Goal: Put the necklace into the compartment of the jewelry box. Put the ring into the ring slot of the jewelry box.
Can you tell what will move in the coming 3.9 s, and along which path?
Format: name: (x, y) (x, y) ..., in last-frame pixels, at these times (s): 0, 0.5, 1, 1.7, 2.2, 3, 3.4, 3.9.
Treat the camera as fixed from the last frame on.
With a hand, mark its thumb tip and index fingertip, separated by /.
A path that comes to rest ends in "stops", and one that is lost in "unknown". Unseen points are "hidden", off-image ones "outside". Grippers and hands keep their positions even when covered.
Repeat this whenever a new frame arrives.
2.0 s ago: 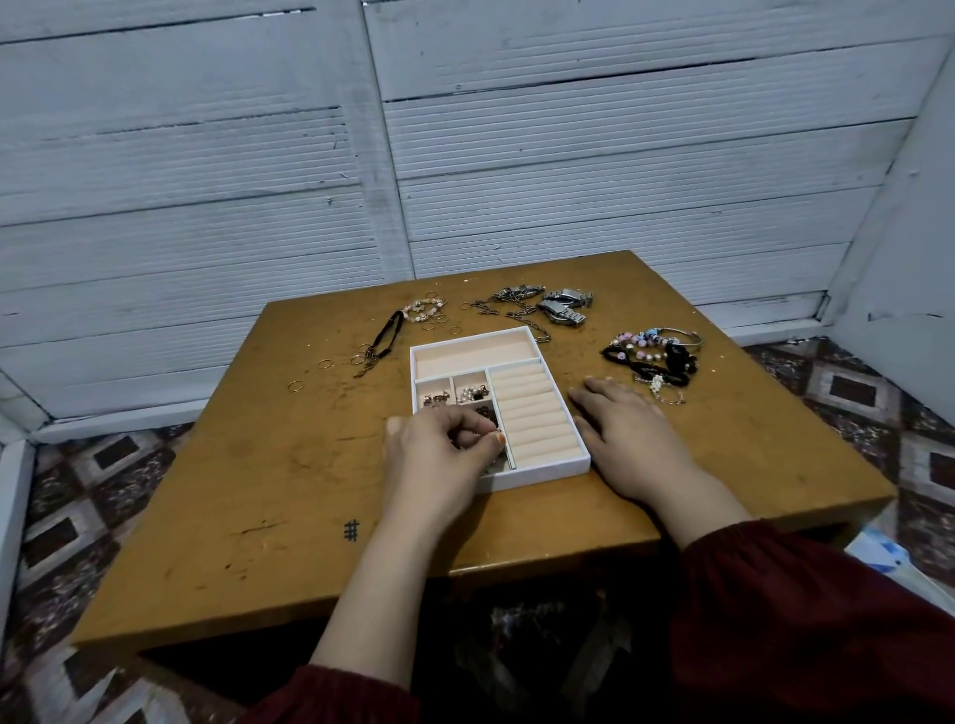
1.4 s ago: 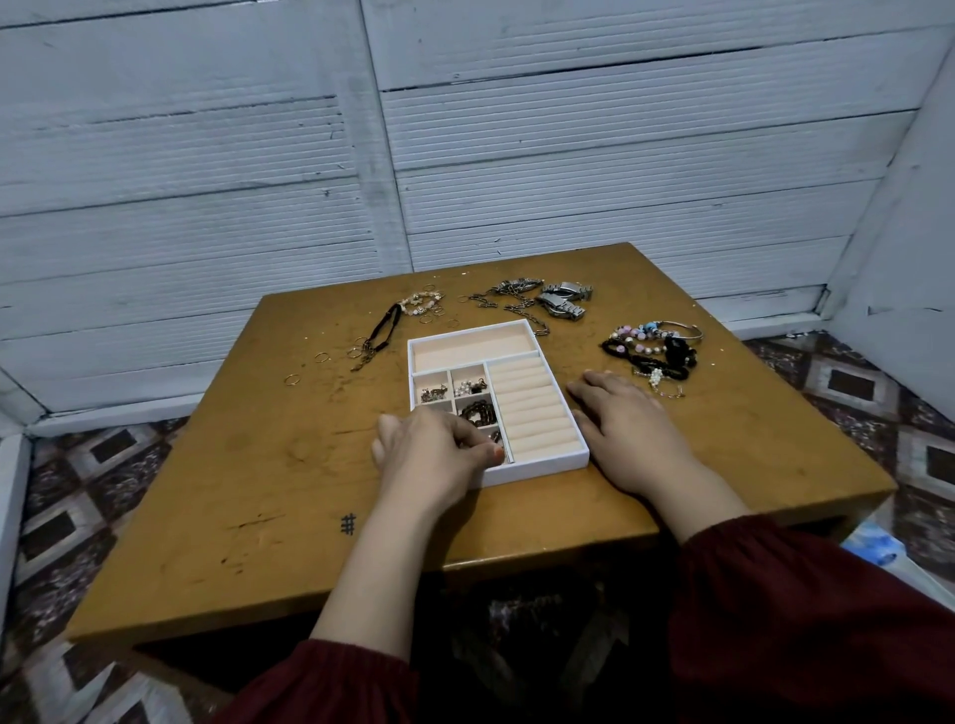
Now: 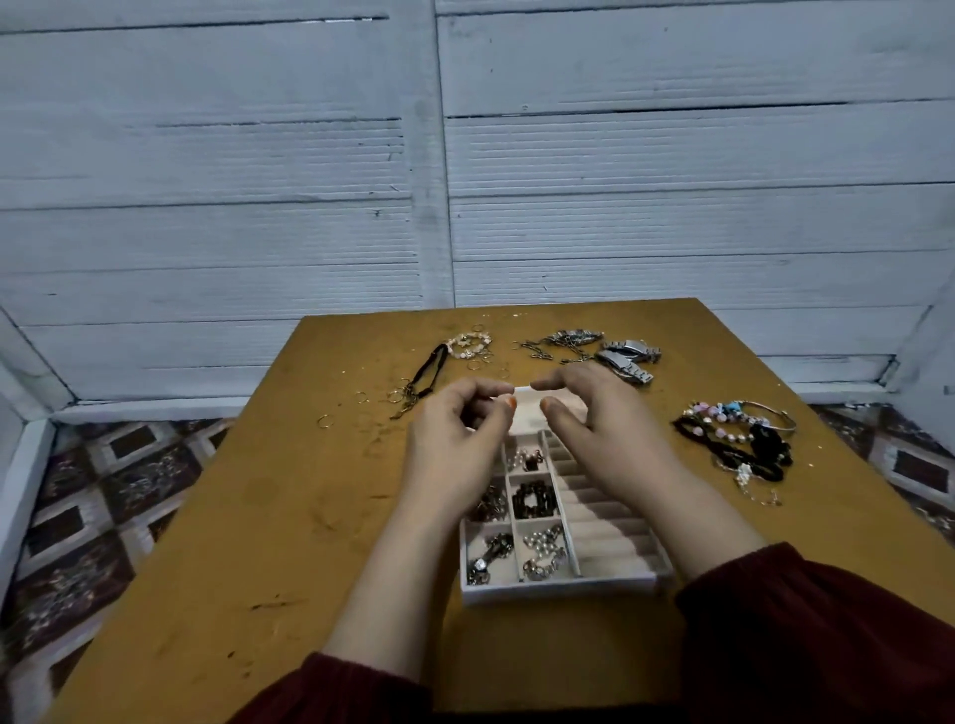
thin metal ring: (325, 421) hidden hidden hidden hidden (332, 410) (340, 391) (399, 378)
thin metal ring: (363, 399) hidden hidden hidden hidden hidden (355, 384) (437, 364)
left hand: (509, 396)/(519, 393) (349, 346)/(362, 342) (315, 388)/(321, 386) (333, 415)/(326, 409) (339, 417)/(320, 420) (336, 417)/(328, 406) (355, 401)/(328, 394) (404, 392)/(391, 386)
right hand: (542, 399)/(529, 384) (416, 366)/(407, 356) (347, 389)/(347, 379) (351, 392)/(355, 385) (351, 393)/(355, 385) (355, 396)/(350, 388) (370, 385)/(359, 380) (452, 370)/(444, 359)

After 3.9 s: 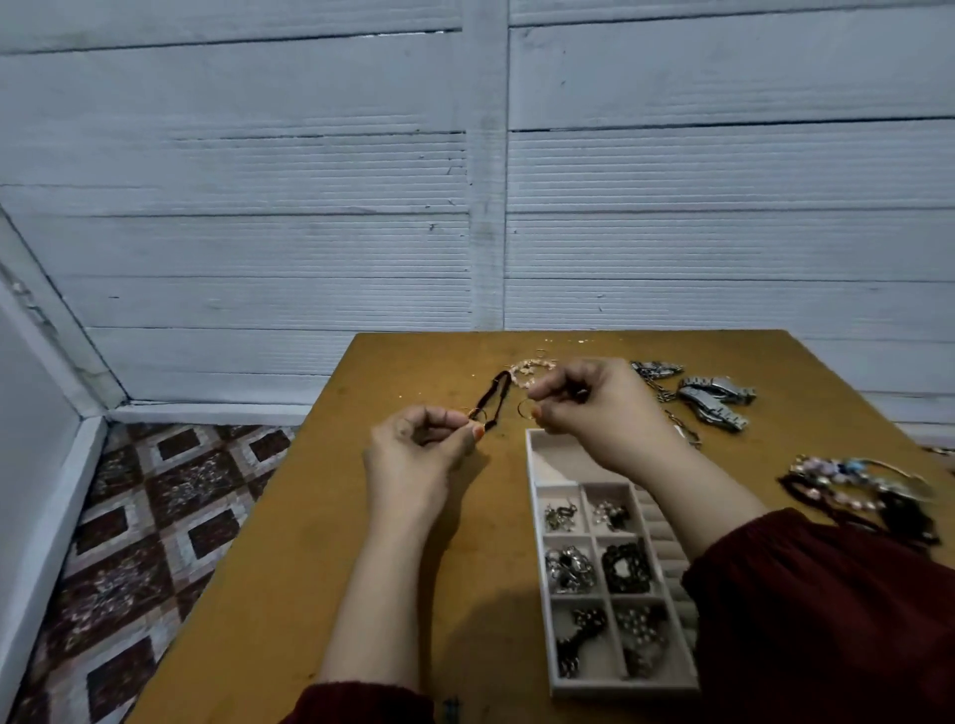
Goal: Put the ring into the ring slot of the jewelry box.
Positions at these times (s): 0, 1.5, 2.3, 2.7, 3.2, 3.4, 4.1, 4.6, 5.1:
thin metal ring: (477, 418) (667, 498) (661, 502) stops
thin metal ring: (525, 408) (768, 496) (764, 504) (762, 501) (745, 498) (738, 493) (698, 503) stops
left hand: (478, 432)/(465, 424) (654, 493)/(661, 490) (644, 489)/(666, 495) (621, 470)/(638, 455) (526, 496)/(512, 454) stops
right hand: (535, 411)/(530, 400) (756, 500)/(763, 484) (757, 504)/(764, 488) (756, 507)/(765, 490) (742, 503)/(749, 486) (736, 493)/(741, 478) (706, 494)/(696, 490) (713, 500)/(691, 500) (710, 496)/(688, 496)

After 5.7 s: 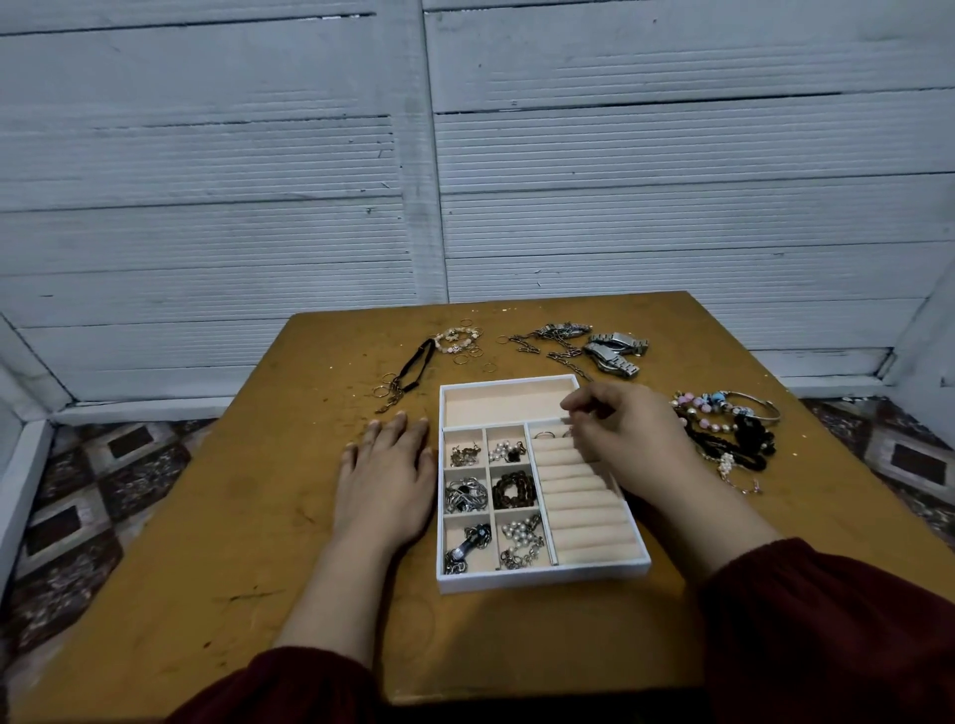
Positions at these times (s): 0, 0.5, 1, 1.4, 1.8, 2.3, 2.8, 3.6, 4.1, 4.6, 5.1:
thin metal ring: hidden hidden hidden hidden hidden (367, 379) (351, 376) (352, 368) (407, 380) (525, 420) (544, 441)
thin metal ring: hidden hidden hidden hidden hidden hidden hidden (381, 364) (448, 358) (588, 406) (588, 424)
left hand: (430, 439)/(422, 408) (381, 397)/(386, 384) (370, 380)/(374, 372) (381, 386)/(382, 382) (381, 388)/(384, 377) (365, 376)/(366, 374) (344, 366)/(348, 356) (344, 367)/(344, 358) (397, 380)/(400, 368) (504, 425)/(524, 412) (529, 432)/(544, 430)
right hand: (576, 413)/(561, 412) (453, 358)/(439, 356) (401, 358)/(389, 356) (386, 359)/(377, 358) (391, 365)/(384, 366) (386, 377)/(388, 373) (381, 382)/(388, 370) (384, 355)/(381, 358) (450, 350)/(451, 350) (593, 402)/(594, 399) (595, 423)/(600, 420)

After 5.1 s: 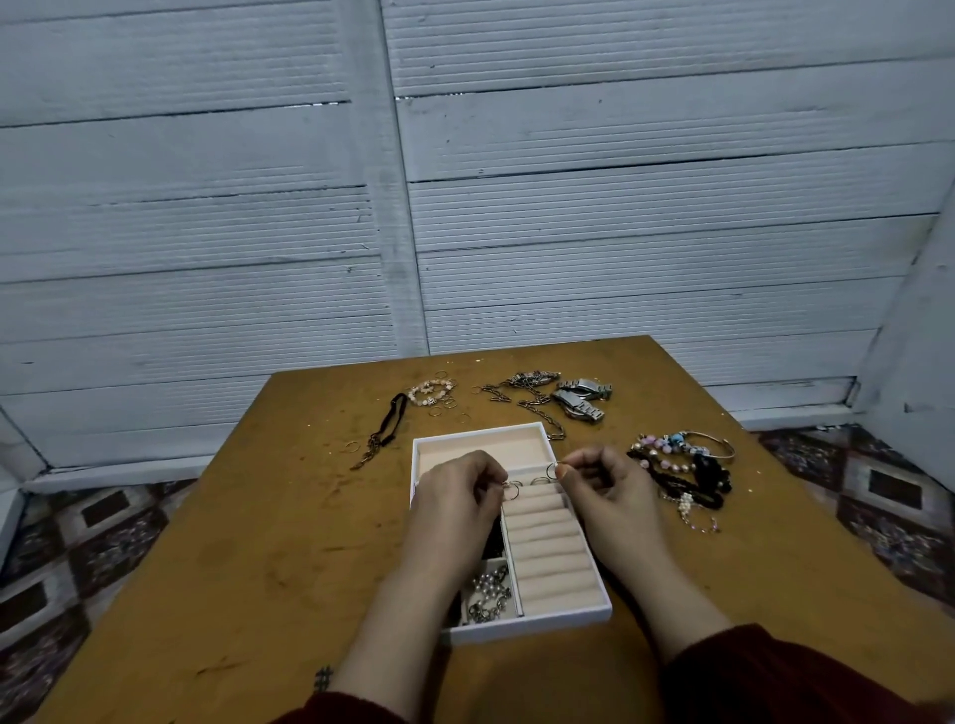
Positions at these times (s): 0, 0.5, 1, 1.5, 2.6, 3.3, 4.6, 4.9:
thin metal ring: (552, 472) (553, 475) (553, 475) (548, 483) (542, 490) (538, 495) hidden hidden
left hand: (496, 483)/(509, 480) (506, 483)/(523, 483) (504, 480)/(524, 482) (387, 478)/(384, 455) (401, 501)/(383, 470) (401, 501)/(383, 470) (353, 429)/(356, 416) (326, 422)/(333, 409)
right hand: (558, 471)/(562, 468) (559, 473)/(562, 469) (559, 473)/(564, 469) (555, 482)/(557, 479) (553, 484)/(550, 483) (543, 477)/(557, 475) (421, 393)/(414, 391) (391, 400)/(386, 400)

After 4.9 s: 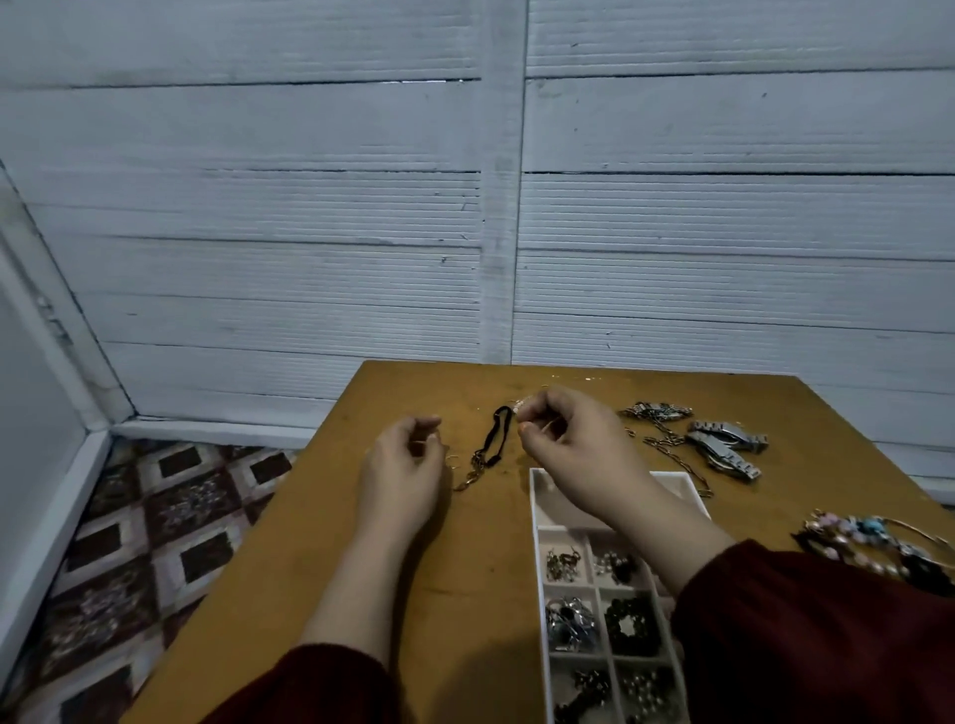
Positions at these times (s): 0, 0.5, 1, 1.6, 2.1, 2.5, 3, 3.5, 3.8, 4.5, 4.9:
thin metal ring: hidden (451, 461) (451, 461) (452, 461) (438, 448) (435, 448) (444, 451) (455, 442) (482, 437) (591, 518) (608, 548)
dark link chain: (472, 472) (472, 472) (472, 472) (468, 477) (467, 477) (466, 479) (477, 434) (500, 395) (527, 377) (700, 494) (726, 593)
left hand: (436, 434)/(444, 420) (436, 441)/(444, 431) (453, 453)/(449, 443) (446, 447)/(446, 446) (426, 434)/(430, 432) (423, 435)/(426, 432) (441, 440)/(435, 432) (449, 439)/(444, 430) (480, 440)/(473, 429) (580, 511)/(577, 499) (598, 541)/(595, 535)
right hand: (523, 424)/(516, 422) (468, 439)/(458, 435) (494, 413)/(477, 414) (482, 464)/(474, 459) (477, 475)/(478, 475) (473, 471)/(480, 477) (478, 398)/(481, 401) (495, 333)/(498, 340) (533, 301)/(534, 310) (695, 370)/(711, 382) (713, 471)/(745, 488)

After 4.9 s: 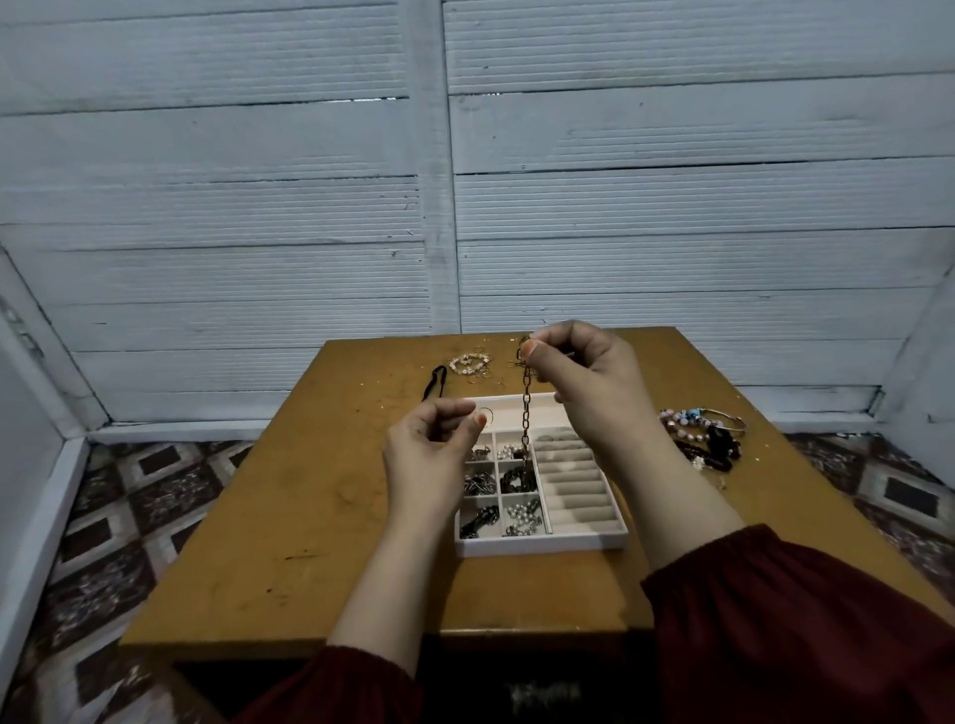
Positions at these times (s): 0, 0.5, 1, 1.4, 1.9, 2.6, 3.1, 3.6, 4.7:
thin metal ring: (485, 415) (477, 425) (473, 429) (477, 431) (501, 433) (545, 435) (555, 454) stops
dark link chain: (525, 406) (520, 466) (518, 505) (514, 522) (524, 515) stops
left hand: (480, 414)/(475, 406) (473, 425)/(466, 417) (468, 429)/(462, 417) (472, 431)/(467, 421) (496, 436)/(493, 422) (537, 431)/(545, 425) (555, 450)/(560, 443) (553, 447)/(564, 450) (524, 432)/(537, 429)
right hand: (521, 345)/(529, 347) (515, 414)/(520, 419) (513, 469)/(517, 473) (509, 496)/(517, 503) (596, 455)/(586, 454) (608, 473)/(607, 439) (606, 470)/(607, 437) (606, 470)/(607, 437) (620, 462)/(610, 438)

